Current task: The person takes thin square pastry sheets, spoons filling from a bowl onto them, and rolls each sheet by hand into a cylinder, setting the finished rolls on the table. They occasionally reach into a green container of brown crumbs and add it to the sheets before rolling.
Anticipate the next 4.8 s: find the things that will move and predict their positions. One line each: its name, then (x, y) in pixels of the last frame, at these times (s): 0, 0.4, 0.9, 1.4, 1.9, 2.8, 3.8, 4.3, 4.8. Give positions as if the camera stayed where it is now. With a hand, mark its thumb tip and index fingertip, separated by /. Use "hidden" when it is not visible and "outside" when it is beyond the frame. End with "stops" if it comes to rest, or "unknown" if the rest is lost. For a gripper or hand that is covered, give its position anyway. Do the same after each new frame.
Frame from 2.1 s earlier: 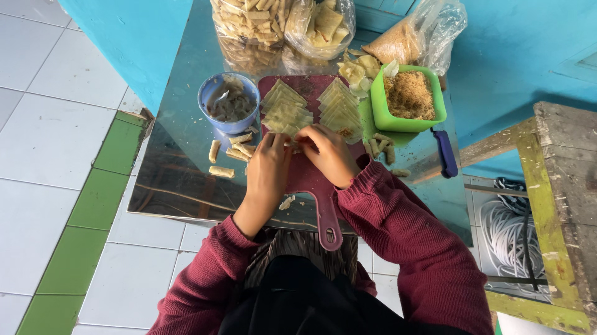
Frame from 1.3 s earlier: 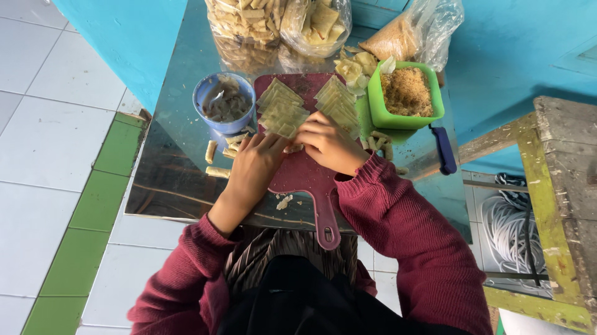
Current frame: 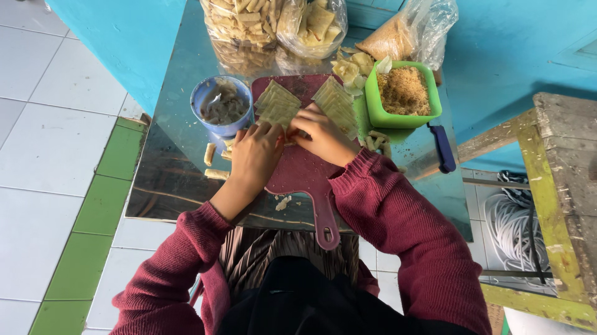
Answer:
thin pastry sheet for a roll: (287, 140) (287, 141) (287, 142) (287, 141) (287, 133) (282, 121) (241, 141) stops
left hand: (281, 136)/(278, 135) (280, 147)/(281, 139) (280, 142)/(279, 136) (278, 146)/(279, 135) (277, 134)/(277, 131) (282, 156)/(281, 140) (248, 150)/(246, 148) (314, 133)/(310, 127) (326, 129)/(314, 120)
right hand: (292, 140)/(294, 133) (293, 144)/(295, 138) (295, 136)/(294, 131) (297, 140)/(295, 132) (294, 130)/(294, 122) (291, 124)/(288, 117) (361, 131)/(362, 127) (350, 131)/(356, 130) (353, 130)/(358, 126)

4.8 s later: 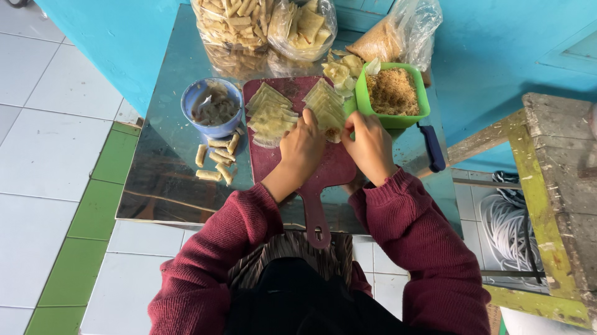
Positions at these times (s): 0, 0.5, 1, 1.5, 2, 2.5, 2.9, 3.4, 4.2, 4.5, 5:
left hand: (320, 131)/(308, 122) (318, 130)/(313, 123) (326, 131)/(323, 124) (323, 137)/(321, 118) (307, 128)/(311, 126) (317, 138)/(322, 130) (321, 124)/(317, 120) (327, 127)/(317, 117) (323, 127)/(319, 122) (323, 122)/(319, 120) (323, 118)/(320, 116)
right hand: (346, 131)/(351, 127) (343, 130)/(347, 121) (341, 126)/(342, 119) (336, 134)/(330, 129) (338, 139)/(329, 133) (341, 137)/(330, 132) (342, 137)/(329, 126) (330, 124)/(328, 118) (330, 130)/(331, 125) (331, 124)/(332, 119) (329, 123)/(330, 120)

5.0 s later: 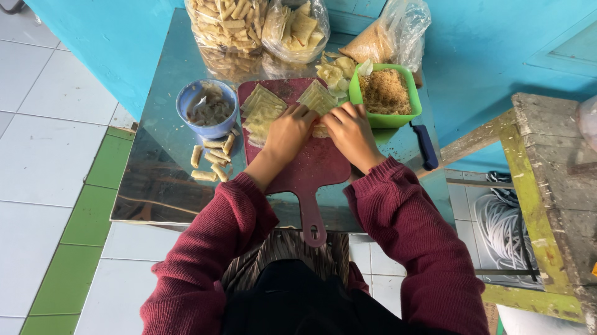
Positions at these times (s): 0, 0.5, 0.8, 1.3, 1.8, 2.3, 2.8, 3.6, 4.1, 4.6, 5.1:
thin pastry sheet for a roll: (320, 126) (319, 121) (314, 115) (323, 97) (347, 132) hidden hidden hidden hidden hidden hidden
left hand: (318, 120)/(315, 117) (310, 117)/(311, 115) (301, 120)/(305, 110) (313, 131)/(318, 129) (312, 135)/(318, 125) (345, 149)/(357, 131) (356, 158)/(371, 137) (317, 158)/(318, 139) (313, 146)/(317, 128) (306, 144)/(312, 129) (251, 158)/(252, 151)
right hand: (324, 124)/(325, 122) (325, 120)/(325, 117) (327, 115)/(320, 110) (324, 99)/(324, 94) (378, 107)/(389, 106) (377, 97)/(378, 97) (373, 89)/(372, 90) (324, 128)/(322, 123) (334, 125)/(328, 116) (367, 103)/(366, 95) (376, 98)/(375, 96)

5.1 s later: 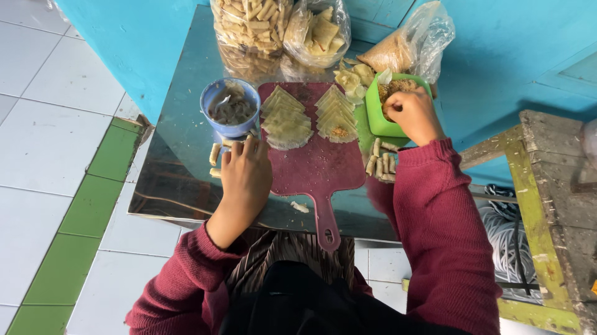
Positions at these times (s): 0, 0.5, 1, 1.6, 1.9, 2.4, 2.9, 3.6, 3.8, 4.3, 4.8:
thin pastry sheet for a roll: (288, 135) (288, 135) (288, 135) (288, 135) (288, 135) (298, 137) (305, 138) (305, 141) (304, 142) (298, 145) (300, 145)
left hand: (261, 159)/(262, 152) (278, 145)/(270, 136) (278, 145)/(265, 138) (279, 141)/(269, 137) (279, 141)/(268, 135) (279, 140)/(267, 133) (290, 141)/(280, 129) (286, 142)/(286, 143) (286, 144)/(283, 143) (281, 140)/(280, 136) (273, 151)/(279, 141)
right hand: (387, 106)/(386, 104) (321, 116)/(320, 112) (296, 136)/(292, 130) (295, 133)/(293, 130) (302, 126)/(303, 124) (307, 134)/(313, 129) (303, 135)/(307, 128) (300, 134)/(297, 129) (298, 139)/(297, 133) (306, 151)/(290, 141) (298, 149)/(292, 143)

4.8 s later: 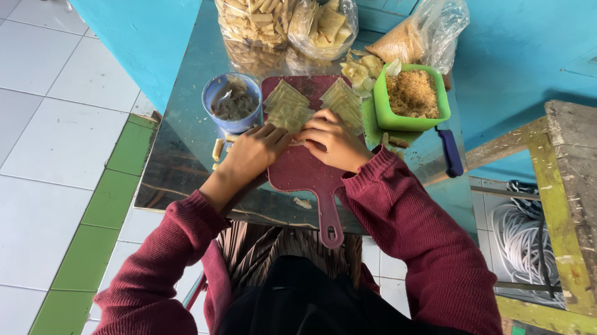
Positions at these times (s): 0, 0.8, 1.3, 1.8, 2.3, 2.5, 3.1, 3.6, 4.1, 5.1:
thin pastry sheet for a roll: (295, 140) (293, 134) (294, 134) (295, 133) (296, 131) (296, 128) (293, 120) (291, 111) (253, 130) (235, 140)
left hand: (280, 147)/(286, 136) (290, 131)/(287, 127) (290, 137)/(286, 131) (287, 131)/(289, 127) (286, 135)/(285, 130) (288, 127)/(284, 127) (280, 134)/(286, 115) (286, 151)/(289, 133) (288, 160)/(288, 145) (322, 124)/(317, 116)
right hand: (306, 145)/(299, 138) (300, 132)/(302, 127) (300, 137)/(300, 130) (302, 130)/(300, 126) (303, 130)/(303, 124) (302, 126)/(302, 121) (304, 123)/(298, 113) (298, 119)/(296, 108) (265, 135)/(258, 123) (359, 129)/(367, 126)

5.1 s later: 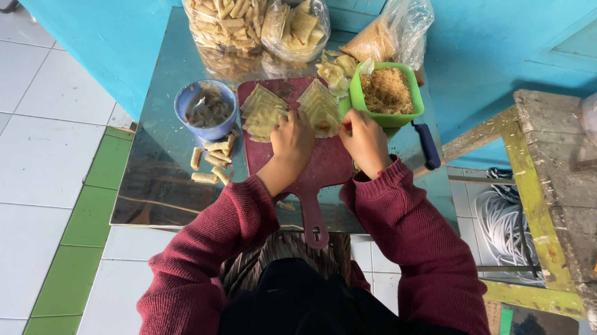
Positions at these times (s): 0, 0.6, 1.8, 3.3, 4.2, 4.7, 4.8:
thin pastry sheet for a roll: (325, 126) (329, 127) (325, 127) (326, 121) (322, 111) (324, 104) (324, 102)
left hand: (304, 125)/(298, 117) (322, 128)/(318, 119) (325, 120)/(319, 114) (323, 118)/(322, 114) (314, 109)/(319, 100) (314, 133)/(319, 127) (316, 136)/(319, 129)
right hand: (340, 127)/(348, 124) (334, 122)/(340, 118) (328, 131)/(331, 124) (334, 121)/(334, 118) (332, 114)/(328, 108) (336, 118)/(324, 100) (332, 111)/(323, 95)

